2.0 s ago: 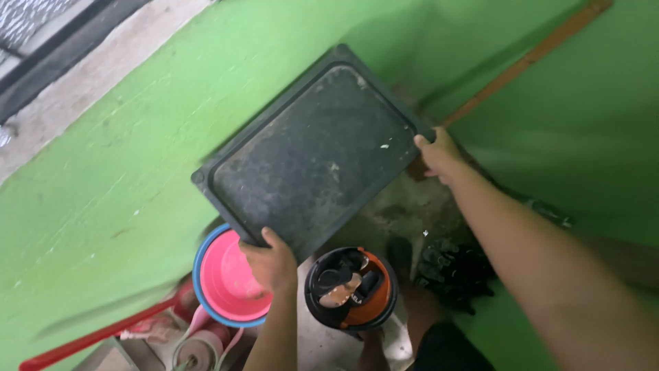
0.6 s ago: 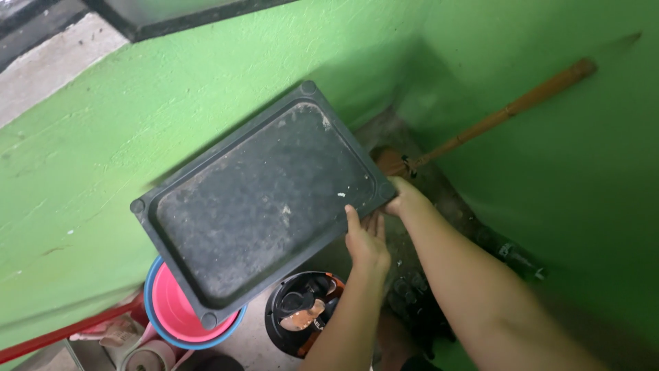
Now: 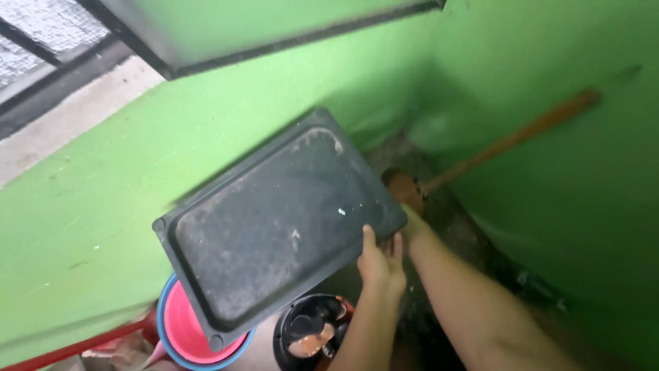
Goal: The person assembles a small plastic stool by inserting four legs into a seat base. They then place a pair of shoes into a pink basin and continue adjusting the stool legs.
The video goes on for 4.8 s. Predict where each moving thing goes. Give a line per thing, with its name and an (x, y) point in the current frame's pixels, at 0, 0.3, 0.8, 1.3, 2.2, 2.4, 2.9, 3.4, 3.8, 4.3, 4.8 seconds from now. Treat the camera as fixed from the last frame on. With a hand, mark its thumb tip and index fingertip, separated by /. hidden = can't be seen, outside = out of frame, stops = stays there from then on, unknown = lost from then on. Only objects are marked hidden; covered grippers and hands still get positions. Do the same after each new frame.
dark plastic tray with capped corners: (280, 227) (277, 216) (270, 212) (254, 213) (252, 217) (225, 228) (202, 236) (173, 254) outside (390, 356) (417, 310)
left hand: (365, 227)/(376, 220) (315, 267)/(325, 260) (250, 324)/(237, 319) (225, 320)/(222, 313) (152, 266)/(123, 238) (144, 253)/(119, 229) (120, 240)/(125, 222) (108, 284)/(111, 271) outside outside outside
right hand: (388, 168)/(376, 165) (392, 197)/(383, 194) (260, 313)/(263, 313) (230, 302)/(233, 302) (101, 279)/(112, 254) (78, 266)/(75, 229) (65, 259)/(99, 231) (4, 270)/(41, 239) (79, 342)/(122, 296) (472, 357)/(488, 317) (474, 321)/(490, 314)

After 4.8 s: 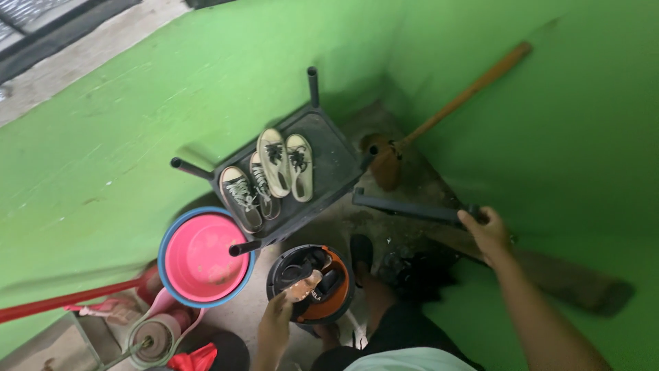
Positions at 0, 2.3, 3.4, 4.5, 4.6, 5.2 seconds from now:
dark plastic tray with capped corners: (420, 211) (484, 153) stops
black plastic leg tube: (368, 158) (368, 158) (409, 144) (361, 64) (358, 63) (356, 48)
black plastic leg tube: (313, 88) (313, 88) (313, 88) (313, 88) (313, 88) (331, 50)
left hand: (288, 304)/(284, 294) (332, 279)/(323, 263) (369, 175)/(366, 167) (365, 175)/(364, 164) stops
right hand: (462, 214)/(473, 214) (442, 196)/(439, 192) (394, 127)/(395, 134) (335, 55)/(346, 39) (331, 54)/(342, 37) (332, 54)/(330, 43)

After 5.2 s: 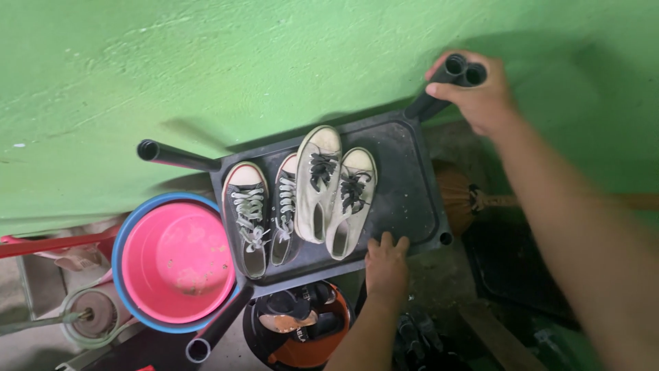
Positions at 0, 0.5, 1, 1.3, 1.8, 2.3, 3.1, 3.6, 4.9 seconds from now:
black plastic leg tube: (463, 82) (441, 206) (435, 210) (455, 249) (448, 224) (452, 215) (440, 342) outside (249, 343)
black plastic leg tube: (437, 87) (433, 88) (433, 88) (421, 84) (430, 74) (457, 56) (443, 311) outside (233, 336)
black plastic leg tube: (219, 324) (219, 324) (219, 324) (219, 324) (219, 324) (219, 324) (219, 324) (219, 324) (196, 343)
left hand: (399, 267)/(405, 246) (418, 272)/(405, 240) (417, 235)/(404, 221) (418, 256)/(412, 239) (406, 241)/(415, 227) (413, 238)/(412, 225) (390, 330)/(403, 316) outside/(286, 351) (234, 286)/(215, 262)
right hand: (431, 90)/(437, 71) (440, 165)/(440, 170) (438, 139)/(455, 99) (437, 76)/(443, 69) (450, 79)/(453, 74) (504, 67)/(504, 61) (468, 331)/(472, 314) outside (166, 336)/(172, 344)

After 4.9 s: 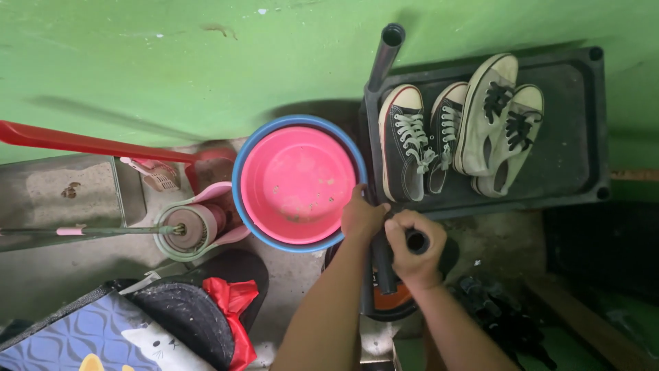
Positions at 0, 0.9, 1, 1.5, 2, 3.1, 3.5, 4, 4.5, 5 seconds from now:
black plastic leg tube: (367, 268) (379, 275) (380, 275) (380, 275) hidden (371, 281) (417, 315) (531, 343) (461, 333) (315, 295)
black plastic leg tube: (382, 253) (389, 260) (389, 259) (390, 260) (386, 264) (383, 266) (423, 308) (544, 335) (472, 329) (313, 269)
black plastic leg tube: (410, 237) (419, 115) (413, 115) (397, 130) (396, 117) (526, 232) (581, 298) (624, 328) (495, 315) (320, 242)
black plastic leg tube: (384, 58) (384, 58) (384, 58) (384, 58) (382, 65) (508, 281) (648, 332) (493, 302) (395, 283) (327, 270)
left hand: (388, 209)/(362, 186) (392, 211)/(363, 189) (392, 211)/(363, 188) (393, 209)/(365, 188) (391, 208)/(364, 184) (383, 214)/(359, 193) (421, 287)/(421, 288) (518, 287)/(543, 290) (445, 294)/(452, 283) (302, 237)/(305, 233)
right hand: (390, 224)/(396, 232) (375, 41)/(413, 7) (376, 39)/(411, 10) (427, 32)/(415, 22) (374, 37)/(391, 41) (526, 220)/(511, 218) (573, 300)/(569, 291) (621, 367)/(619, 346) outside/(505, 339) (323, 275)/(320, 251)

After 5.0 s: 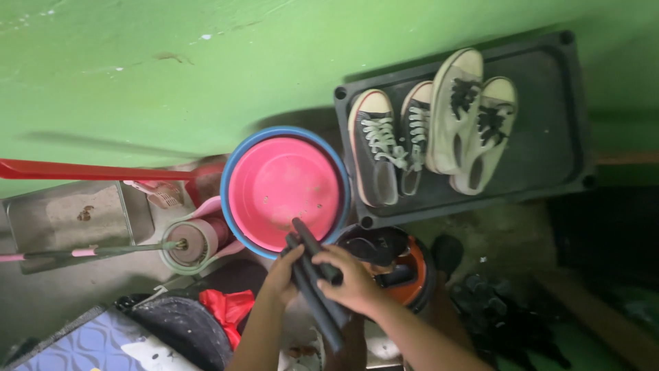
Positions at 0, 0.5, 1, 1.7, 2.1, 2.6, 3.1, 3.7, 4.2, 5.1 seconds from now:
black plastic leg tube: (315, 304) (303, 221) (297, 200) (297, 200) (297, 200) (297, 200) (297, 200) hidden hidden hidden
black plastic leg tube: (312, 278) (289, 197) (288, 191) (288, 191) (288, 191) (288, 191) (288, 191) hidden hidden hidden
black plastic leg tube: (316, 250) (317, 188) (311, 178) (311, 178) (311, 178) (311, 178) (311, 178) hidden hidden hidden
black plastic leg tube: (324, 278) (324, 210) (306, 188) (306, 188) (306, 188) (306, 188) (306, 188) hidden hidden hidden
pair of black sneakers with white laces: (391, 144) (391, 144) (391, 144) (391, 144) (391, 144) (408, 130) (422, 134) (262, 229) (242, 207) (267, 208)
pair of white sneakers with black laces: (470, 123) (470, 123) (470, 123) (470, 123) (470, 123) (493, 106) (504, 108) (370, 203) (267, 180) (300, 186)
left hand: (301, 246)/(305, 241) (291, 194)/(292, 202) (297, 213)/(267, 214) (399, 214)/(389, 189) (430, 188)/(435, 160) (436, 183)/(428, 176) (443, 180)/(433, 173) (273, 287)/(258, 287) (255, 230)/(248, 237) (289, 237)/(267, 228)
right hand: (320, 284)/(316, 260) (334, 238)/(337, 216) (341, 224)/(344, 212) (475, 203)/(475, 186) (454, 176)/(461, 148) (458, 168)/(475, 149) (508, 153)/(512, 157) (420, 259)/(421, 252) (287, 212)/(294, 208) (352, 253)/(356, 230)

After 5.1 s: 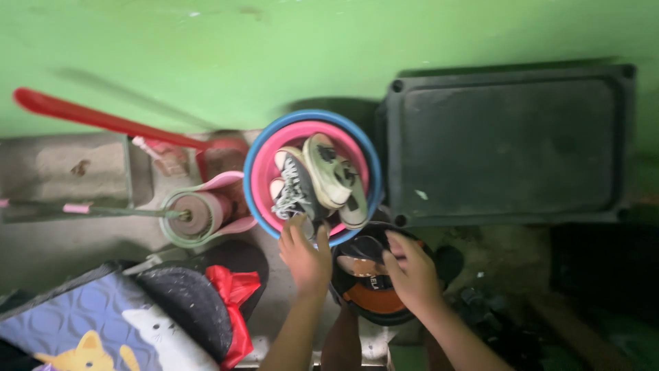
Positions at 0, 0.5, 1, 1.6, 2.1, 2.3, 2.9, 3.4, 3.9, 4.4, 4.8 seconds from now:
dark plastic rack shelf with corner holes: (510, 146) (510, 146) (498, 151) (511, 152) (518, 148) (504, 160) (520, 149) (522, 136) (515, 148) (456, 157) (480, 160)
left hand: (327, 230)/(306, 218) (423, 234)/(396, 213) (378, 211)/(378, 214) (386, 208)/(403, 212) (399, 210)/(408, 214) (390, 203)/(406, 207) (377, 146)/(373, 123) (397, 93)/(399, 92) (397, 125)/(384, 128) (537, 254)/(521, 249) (540, 226)/(534, 224)
right hand: (387, 255)/(392, 233) (527, 304)/(524, 294) (443, 243)/(432, 250) (430, 220)/(410, 226) (443, 215)/(415, 223) (441, 220)/(410, 237) (429, 208)/(434, 236) (471, 175)/(470, 180) (617, 256)/(603, 254) (606, 225)/(587, 221) (584, 214)/(568, 209)

